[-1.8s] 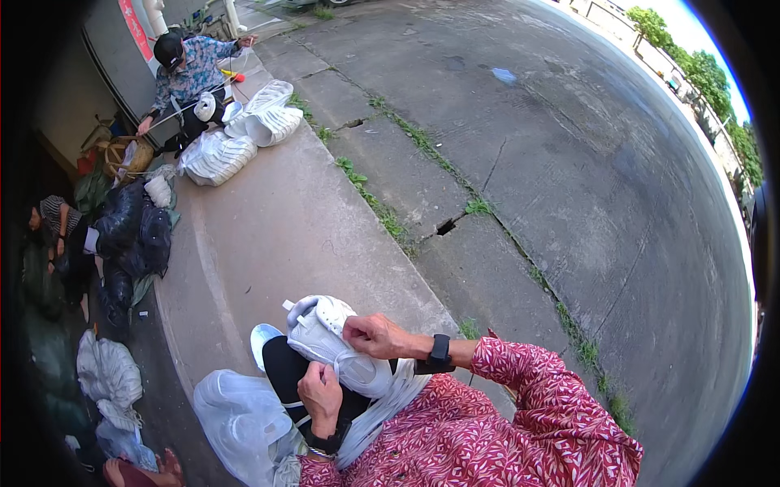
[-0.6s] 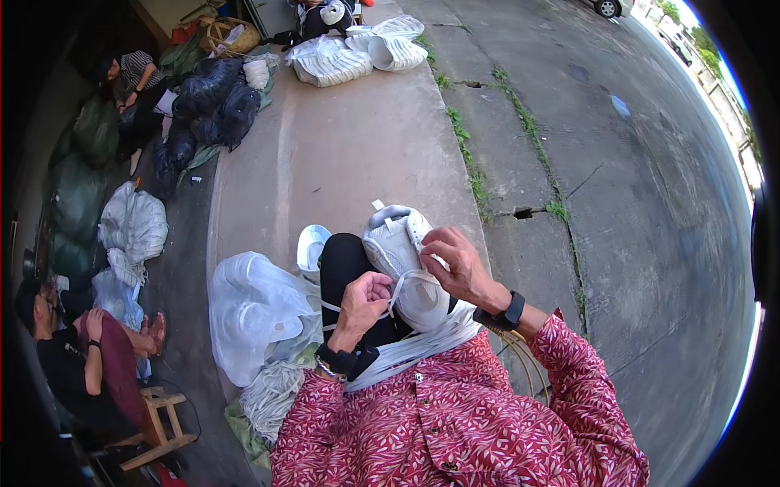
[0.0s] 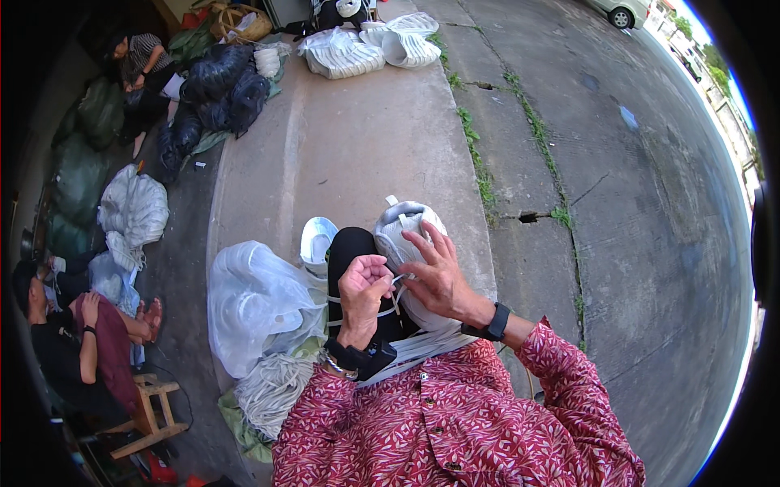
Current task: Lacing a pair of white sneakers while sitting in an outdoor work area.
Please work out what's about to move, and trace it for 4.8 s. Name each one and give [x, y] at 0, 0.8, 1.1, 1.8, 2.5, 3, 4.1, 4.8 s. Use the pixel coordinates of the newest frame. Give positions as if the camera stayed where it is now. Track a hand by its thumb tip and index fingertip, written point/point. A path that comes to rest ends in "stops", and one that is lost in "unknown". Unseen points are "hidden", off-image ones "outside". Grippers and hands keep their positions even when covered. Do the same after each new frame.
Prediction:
white sneaker: [416, 262] [416, 261] [416, 259] [425, 258] [434, 254] stops
white shoelace: [396, 280] [404, 283] [404, 284] [410, 274] [410, 286] [417, 253] [379, 279] [375, 274]
left hand: [390, 275]/[383, 259] [402, 280]/[397, 284] [404, 282]/[398, 286] [407, 275]/[401, 253] [408, 262]/[406, 250] [406, 272]/[404, 261] [439, 257]/[438, 256] [443, 254]/[446, 257]
right hand: [412, 283]/[406, 273] [414, 263]/[412, 261] [412, 264]/[413, 261] [421, 263]/[411, 259] [424, 261]/[412, 253] [437, 234]/[431, 229] [448, 254]/[446, 246] [460, 258]/[454, 251]

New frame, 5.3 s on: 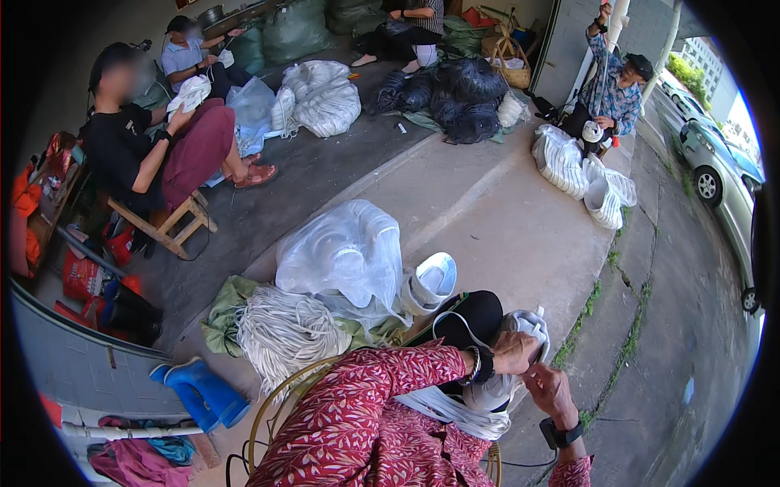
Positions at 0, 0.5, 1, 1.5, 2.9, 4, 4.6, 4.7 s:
white shoelace: [472, 335] [485, 333] [520, 359] [483, 353] [512, 362] [504, 359] [501, 351] [501, 351]
left hand: [518, 355]/[523, 352] [469, 280]/[470, 284] [466, 273]/[471, 279] [273, 209]/[280, 216] [497, 359]/[498, 353] [487, 347]/[480, 343] [474, 318]/[472, 311] [482, 341]/[488, 329]
right hand: [528, 379]/[531, 374] [509, 349]/[505, 340] [649, 366]/[643, 364] [526, 359]/[518, 359] [533, 383]/[531, 376] [514, 377]/[521, 374] [519, 369]/[524, 358] [514, 368]/[518, 359]

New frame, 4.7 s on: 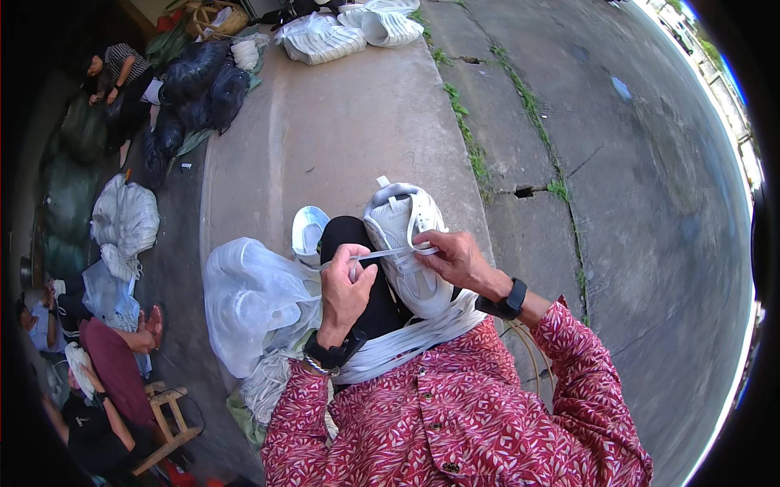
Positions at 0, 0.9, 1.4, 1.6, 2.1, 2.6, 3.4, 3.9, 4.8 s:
white shoelace: [397, 252] [406, 255] [411, 255] [410, 250] [407, 252] [412, 254] [421, 254] [417, 255] [409, 258]
left hand: [371, 265]/[363, 251] [405, 254]/[398, 251] [400, 263]/[395, 254] [362, 273]/[366, 256] [191, 315]/[197, 306] [185, 352]/[189, 347] [388, 264]/[388, 273] [391, 255]/[384, 261] [371, 260]/[377, 242]
right hand: [427, 251]/[420, 239] [427, 260]/[423, 249] [432, 247]/[431, 238] [473, 213]/[475, 223] [615, 145]/[609, 148] [641, 192]/[642, 195] [640, 266]/[641, 271] [519, 223]/[515, 229] [431, 237]/[434, 234]

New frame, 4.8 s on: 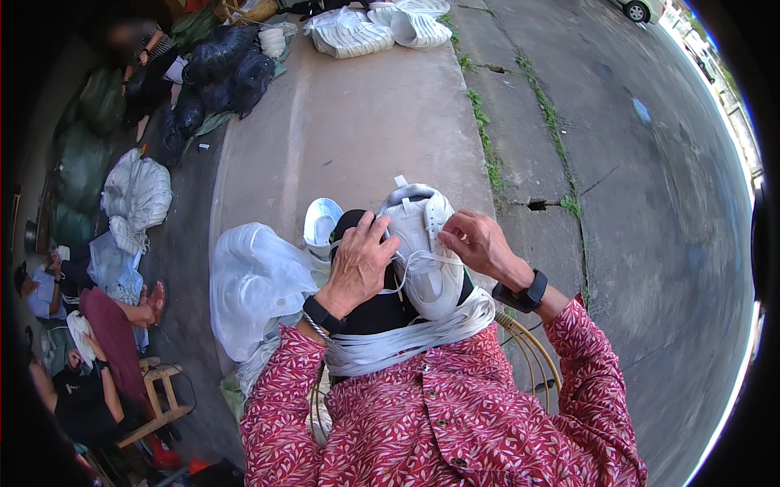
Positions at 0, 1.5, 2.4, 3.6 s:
white shoelace: [420, 258] [407, 264] [404, 248] [408, 253]
left hand: [383, 256]/[391, 240] [494, 336]/[490, 330] [337, 239]/[336, 239] [183, 323]/[189, 321]
right hand: [444, 239]/[447, 237] [447, 247]/[430, 234] [440, 246]/[441, 240] [435, 243]/[434, 246]

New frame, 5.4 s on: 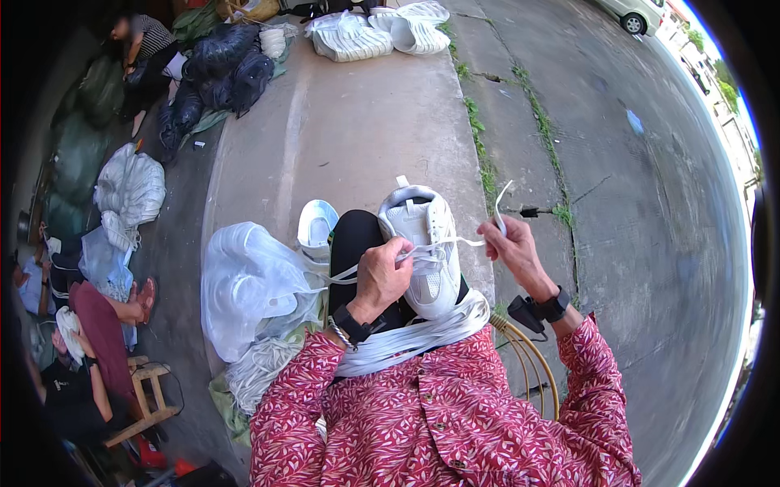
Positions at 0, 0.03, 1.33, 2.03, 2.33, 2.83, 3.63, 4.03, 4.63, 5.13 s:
white shoelace: [425, 250] [426, 250] [425, 257] [409, 250] [412, 250] [427, 251] [424, 253] [420, 254] stops
left hand: [410, 256]/[407, 250] [410, 255]/[406, 249] [419, 262]/[424, 263] [315, 238]/[318, 253] [306, 227]/[317, 223] [389, 253]/[388, 253] [394, 251]/[387, 257] [390, 251]/[386, 237] [383, 251]/[390, 238] [390, 248]/[385, 242]
right hand: [483, 223]/[480, 236] [473, 234]/[472, 243] [448, 258]/[443, 260] [454, 232]/[444, 245] [511, 203]/[491, 221] [664, 220]/[658, 217] [575, 230]/[566, 230] [445, 243]/[440, 249] [433, 242]/[443, 249] [429, 241]/[413, 226]

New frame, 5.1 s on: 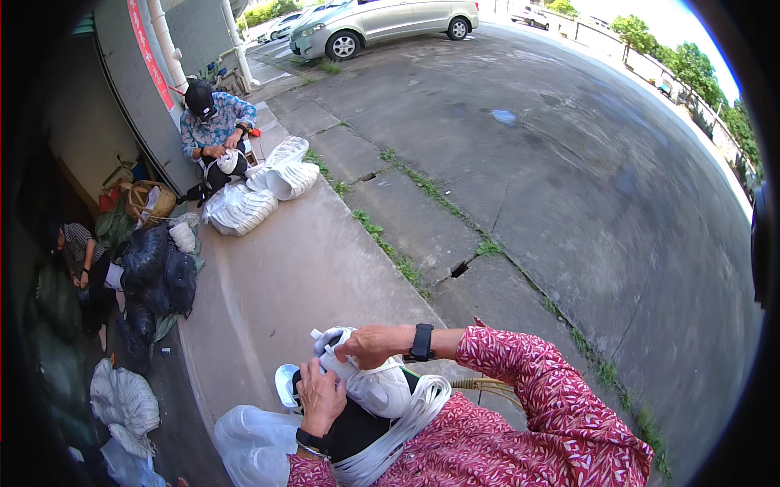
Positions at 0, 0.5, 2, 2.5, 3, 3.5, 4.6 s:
white shoelace: [360, 376] [370, 375] [321, 385] [347, 373] [296, 380] [337, 381] [358, 378]
left hand: [340, 383]/[334, 380] [354, 373]/[350, 374] [288, 388]/[290, 390] [279, 387]/[285, 386] [280, 383]/[290, 375] [251, 399]/[255, 387] [342, 366]/[337, 365]
right hand: [363, 363]/[345, 359] [363, 359]/[351, 358] [336, 390]/[334, 383] [370, 269]/[365, 286] [276, 365]/[279, 368] [347, 335]/[338, 335] [361, 358]/[351, 347]

